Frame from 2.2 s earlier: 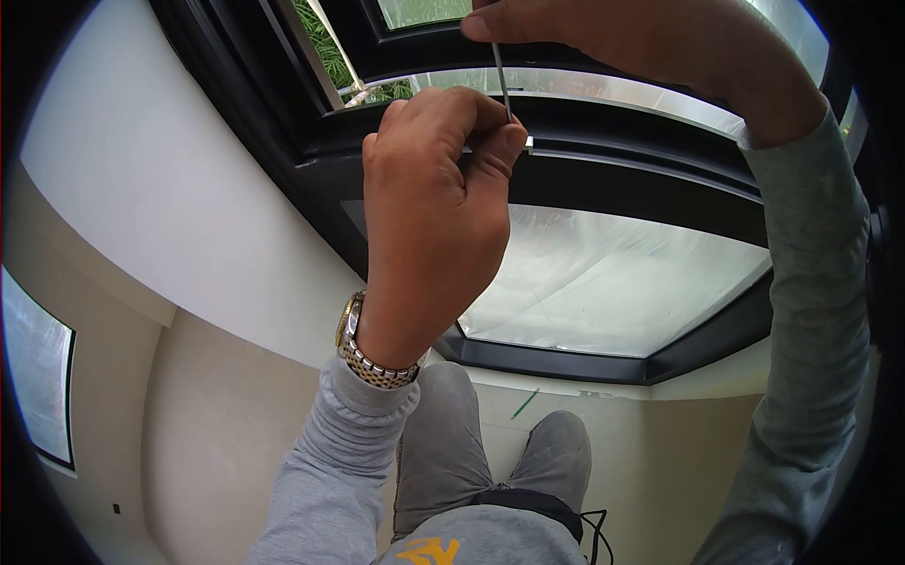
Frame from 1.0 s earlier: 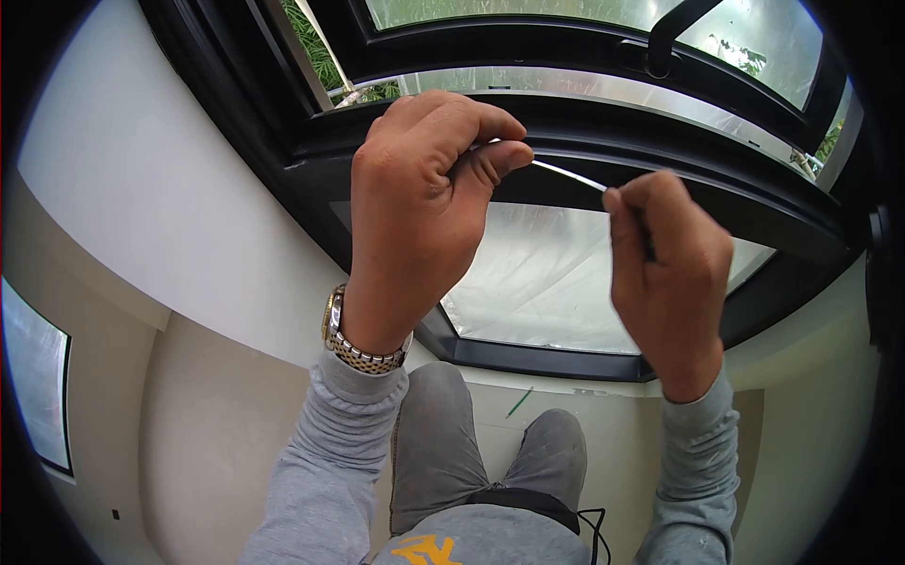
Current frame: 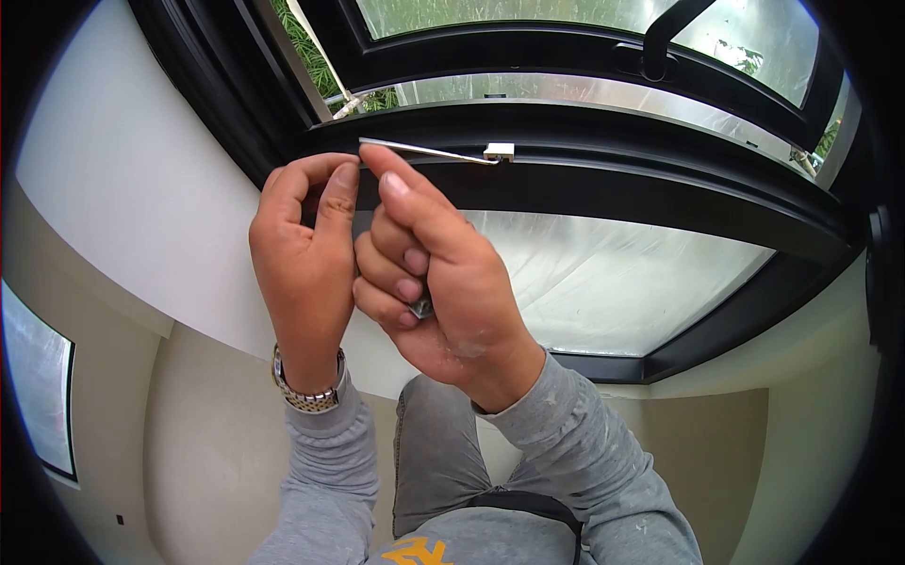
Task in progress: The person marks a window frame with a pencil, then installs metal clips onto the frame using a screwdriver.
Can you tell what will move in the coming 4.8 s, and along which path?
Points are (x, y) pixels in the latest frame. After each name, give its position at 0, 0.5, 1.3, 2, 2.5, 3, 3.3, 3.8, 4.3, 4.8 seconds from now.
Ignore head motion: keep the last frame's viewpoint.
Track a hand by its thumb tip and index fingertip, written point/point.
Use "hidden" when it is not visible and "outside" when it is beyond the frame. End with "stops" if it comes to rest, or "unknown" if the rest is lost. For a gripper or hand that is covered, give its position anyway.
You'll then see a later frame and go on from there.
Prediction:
silver L-shaped hex key: (421, 150) (472, 71) (568, 173) (449, 193) (459, 136) (484, 57) (555, 70) (503, 46) (442, 99) (547, 335)
handful of small metal clips: (421, 307) (625, 280) hidden hidden (381, 228) (594, 250) hidden hidden hidden (617, 397)
left hand: (342, 170)/(345, 173) (493, 92)/(490, 60) (554, 235)/(580, 183) (373, 226)/(386, 204) (316, 164)/(336, 138) (519, 148)/(523, 118) (529, 123)/(539, 94) (498, 71)/(514, 65) (440, 170)/(462, 117) (525, 362)/(535, 344)
right hand: (399, 179)/(359, 153) (617, 83)/(547, 43) (619, 197)/(636, 215) (394, 261)/(385, 222) (418, 95)/(374, 103) (587, 51)/(560, 38) outside/(558, 557) (393, 444)/(412, 442) (197, 478)/(223, 470) (627, 378)/(608, 366)

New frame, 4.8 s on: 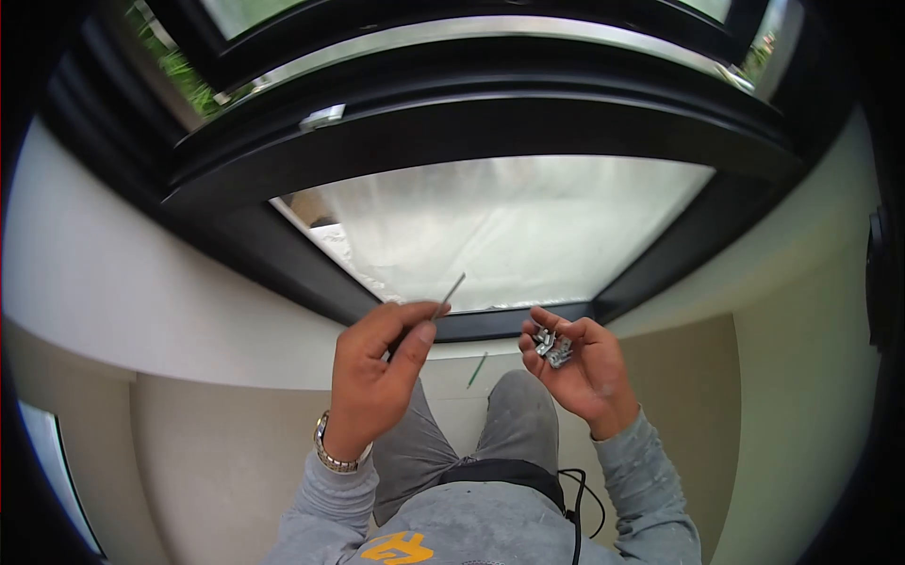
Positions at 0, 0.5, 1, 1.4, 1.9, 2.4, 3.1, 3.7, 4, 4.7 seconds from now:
silver L-shaped hex key: (448, 297) (484, 321) (514, 341) (534, 354) (574, 387) (581, 384) (572, 399) (541, 417) (556, 417) (572, 417)
handful of small metal clips: (553, 347) (600, 394) (567, 416) (599, 403) (612, 411) (620, 397) (619, 405) (625, 424) (625, 424) hidden
small silver metal clip: hidden (588, 371) (563, 387) (569, 379) (601, 378) (596, 381) (592, 388) (593, 412) stops
left hand: (429, 329)/(439, 309) (569, 369)/(567, 360) (564, 398)/(555, 383) (563, 381)/(567, 379) (560, 395)/(560, 385) (560, 396)/(572, 387) (563, 412)/(562, 404) (569, 420)/(566, 420) (568, 421)/(561, 422) (565, 414)/(560, 409)
right hand: (559, 325)/(536, 317) (612, 365)/(576, 349) (571, 390)/(549, 381) (578, 398)/(566, 384) (607, 378)/(592, 380) (600, 386)/(593, 379) (595, 396)/(593, 387) (594, 415)/(598, 403) stops

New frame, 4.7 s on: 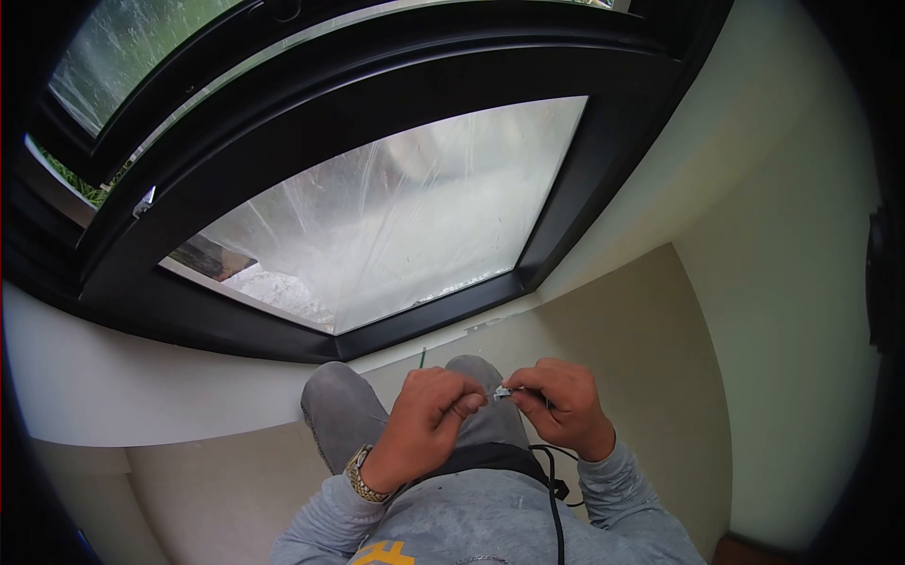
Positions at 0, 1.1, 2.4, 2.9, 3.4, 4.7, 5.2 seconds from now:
silver L-shaped hex key: (485, 400) (500, 382) (508, 316) (499, 331) (493, 327) hidden hidden
handful of small metal clips: hidden (571, 375) hidden (572, 330) (575, 311) (602, 49) hidden
small silver metal clip: (502, 393) (527, 370) (541, 287) (515, 318) (527, 292) (510, 41) (511, 43)
left hand: (475, 398)/(470, 394) (488, 393)/(485, 393) (496, 336)/(493, 329) (491, 345)/(493, 345) (500, 342)/(465, 353) (518, 25)/(491, 47) (524, 30)/(506, 44)
right hand: (509, 395)/(511, 382) (528, 378)/(530, 364) (553, 291)/(534, 293) (528, 317)/(527, 307) (534, 297)/(531, 300) (539, 42)/(529, 52) (545, 40)/(533, 46)

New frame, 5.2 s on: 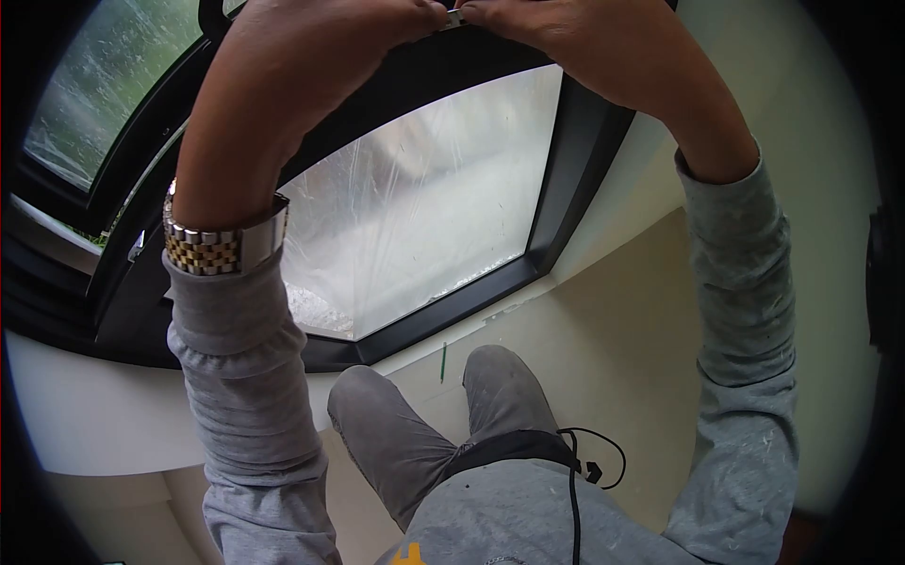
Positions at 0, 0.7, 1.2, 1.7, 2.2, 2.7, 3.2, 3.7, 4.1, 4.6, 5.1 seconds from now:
silver L-shaped hex key: hidden hidden hidden hidden hidden (549, 233) (508, 16) (490, 9) (473, 2) (486, 13) (508, 43)
small silver metal clip: (451, 18) (455, 17) (440, 19) (441, 14) (432, 10) (432, 10) (436, 11) (440, 13) (434, 12) (432, 11) (440, 14)
left hand: (456, 2)/(443, 20) (451, 2)/(437, 23) (432, 12)/(420, 44) (379, 25)/(427, 27) (462, 226)/(507, 210) (472, 220)/(481, 211) (397, 21)/outside (401, 33)/(418, 8) (392, 22)/(427, 15) (408, 22)/(422, 21) (413, 9)/(421, 13)
right hand: (482, 6)/(476, 17) (473, 11)/(477, 19) outside outside (534, 204)/(502, 236) (576, 262)/(587, 225) (578, 28)/(591, 25) (529, 9)/(563, 15) (515, 11)/(535, 5) outside/(562, 22) (478, 22)/(496, 32)

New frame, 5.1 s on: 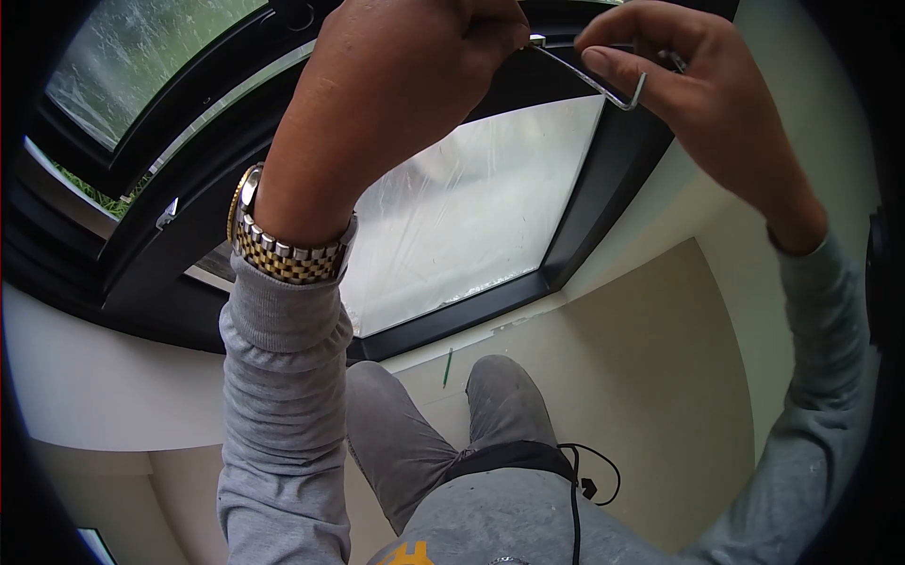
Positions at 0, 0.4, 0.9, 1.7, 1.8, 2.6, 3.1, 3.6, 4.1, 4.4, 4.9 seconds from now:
silver L-shaped hex key: (594, 83) (612, 76) (580, 79) (600, 81) (607, 71) (609, 80) (613, 84) (602, 78) (600, 79) (597, 92) (595, 88)
handful of small metal clips: (673, 61) (665, 117) (624, 113) (648, 132) (656, 124) (640, 113) (648, 112) (721, 160) (729, 168) (726, 204) hidden
left hand: (516, 31)/(519, 36) (496, 33)/(526, 31) (501, 20)/(513, 21) (522, 24)/(509, 28) (515, 25)/(502, 32) (540, 44)/(530, 49) (539, 44)/(528, 43) (532, 45)/(516, 49) (548, 42)/(530, 47) (538, 42)/(518, 44) (541, 38)/(516, 40)
right hand: (574, 59)/(581, 69) (568, 76)/(558, 53) (492, 100)/(484, 79) (554, 88)/(557, 67) (563, 83)/(566, 62) (550, 76)/(561, 56) (566, 69)/(578, 36) (621, 114)/(634, 66) (633, 127)/(636, 95) (650, 134)/(656, 103) (639, 62)/(650, 43)

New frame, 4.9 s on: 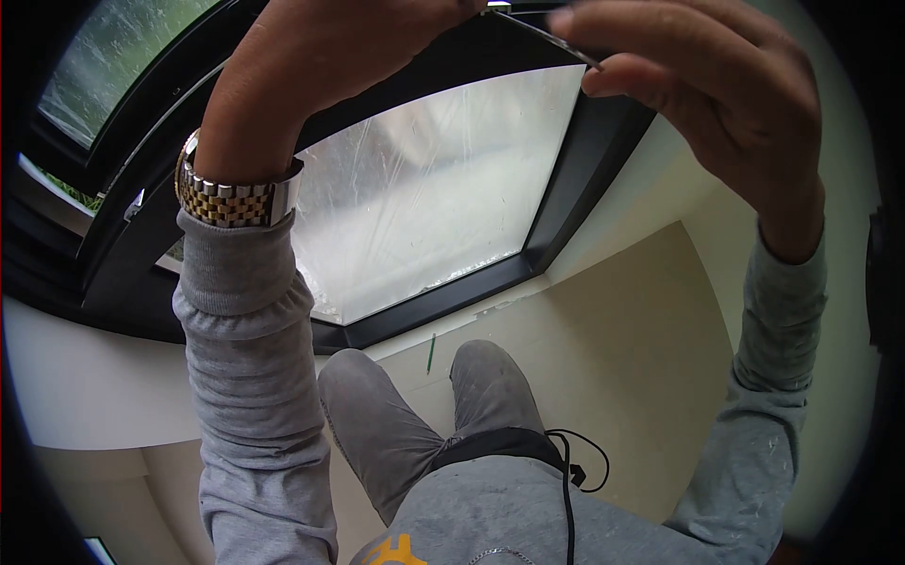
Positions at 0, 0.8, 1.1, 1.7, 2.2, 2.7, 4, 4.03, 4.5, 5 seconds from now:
silver L-shaped hex key: (554, 41) (552, 28) (558, 28) (546, 28) (559, 33) (549, 29) (542, 20) (540, 19) (514, 14) (548, 23)
handful of small metal clips: hidden hidden (714, 89) (706, 113) (708, 109) hidden (706, 123) (704, 120) (654, 76) hidden
right hand: (600, 10)/outside outside (614, 56)/(610, 33) (598, 60)/(611, 72) (627, 99)/(602, 41) (615, 34)/(575, 41) (600, 86)/(579, 19) (594, 87)/(570, 18) (507, 62)/(597, 64) outside/(609, 52)

